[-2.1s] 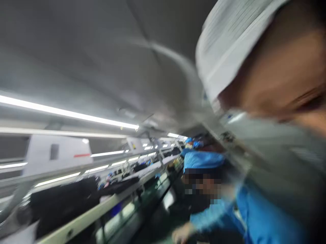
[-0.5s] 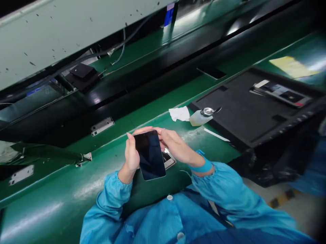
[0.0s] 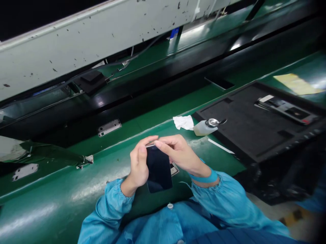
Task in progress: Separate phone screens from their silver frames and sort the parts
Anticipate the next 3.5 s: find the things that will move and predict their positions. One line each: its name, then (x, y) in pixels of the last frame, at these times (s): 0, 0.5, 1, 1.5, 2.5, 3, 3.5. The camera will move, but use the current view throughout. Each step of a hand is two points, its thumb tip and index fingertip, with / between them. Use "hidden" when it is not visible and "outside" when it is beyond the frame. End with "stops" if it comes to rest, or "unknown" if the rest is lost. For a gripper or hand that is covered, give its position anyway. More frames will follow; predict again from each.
phone with black screen in silver frame: (158, 168) (140, 159) (127, 156) (125, 153) (150, 163) (146, 156) (141, 141)
left hand: (142, 144)/(156, 138) (117, 131)/(133, 131) (94, 137)/(115, 128) (93, 138)/(110, 130) (134, 131)/(156, 134) (125, 128)/(141, 129) (113, 128)/(129, 122)
right hand: (151, 141)/(153, 154) (150, 146)/(154, 160) (147, 169)/(155, 181) (135, 178)/(142, 185) (151, 133)/(153, 147) (153, 152)/(150, 160) (155, 161)/(151, 173)

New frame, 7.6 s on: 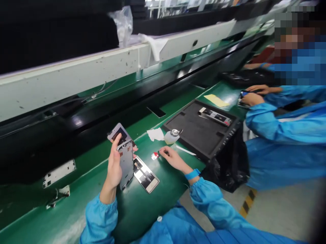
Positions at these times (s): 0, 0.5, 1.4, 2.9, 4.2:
silver phone frame: (126, 165) (128, 178) (124, 207) (120, 165) (122, 162)
phone screen panel: (120, 136) (136, 148) (135, 161) (155, 145) (135, 162)
left hand: (114, 146)/(121, 133) (105, 150)/(128, 137) (96, 176)/(134, 152) (94, 148)/(108, 136) (112, 153)/(110, 144)
right hand: (157, 148)/(160, 153) (154, 154)/(158, 155) unknown

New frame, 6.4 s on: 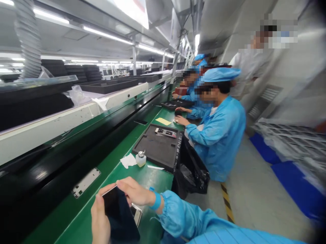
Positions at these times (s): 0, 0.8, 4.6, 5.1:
silver phone frame: (120, 216) outside hidden hidden
phone screen panel: (120, 216) outside (103, 163) (104, 161)
silver phone frame: (87, 183) (87, 183) (87, 183) (123, 143)
left hand: (102, 192)/(118, 190) (55, 238)/(57, 218) (110, 151)/(104, 152) (122, 148)/(117, 148)
right hand: (117, 184)/(120, 198) outside unknown

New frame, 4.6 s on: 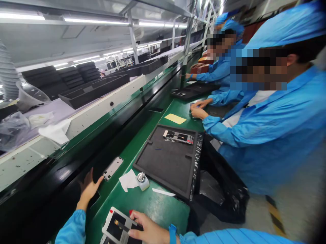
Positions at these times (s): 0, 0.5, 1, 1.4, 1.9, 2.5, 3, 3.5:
phone screen panel: (91, 193) (79, 206) stops
silver phone frame: (113, 169) (115, 164) (98, 211) outside outside outside outside hidden
phone screen panel: hidden hidden (128, 205) (84, 237) outside outside outside outside
left hand: (102, 174)/(95, 174) (115, 170)/(110, 168) unknown

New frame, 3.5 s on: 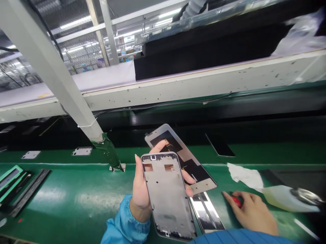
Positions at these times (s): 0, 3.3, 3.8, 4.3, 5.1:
silver phone frame: (168, 195) (153, 160) (155, 161) (156, 166) (164, 167)
phone screen panel: (182, 158) hidden (188, 175) (193, 180) (191, 180)
left hand: (136, 151)/(165, 140) (125, 136)/(137, 130) (126, 137)/(141, 129) (126, 141)/(140, 134) (144, 153)/(149, 139)

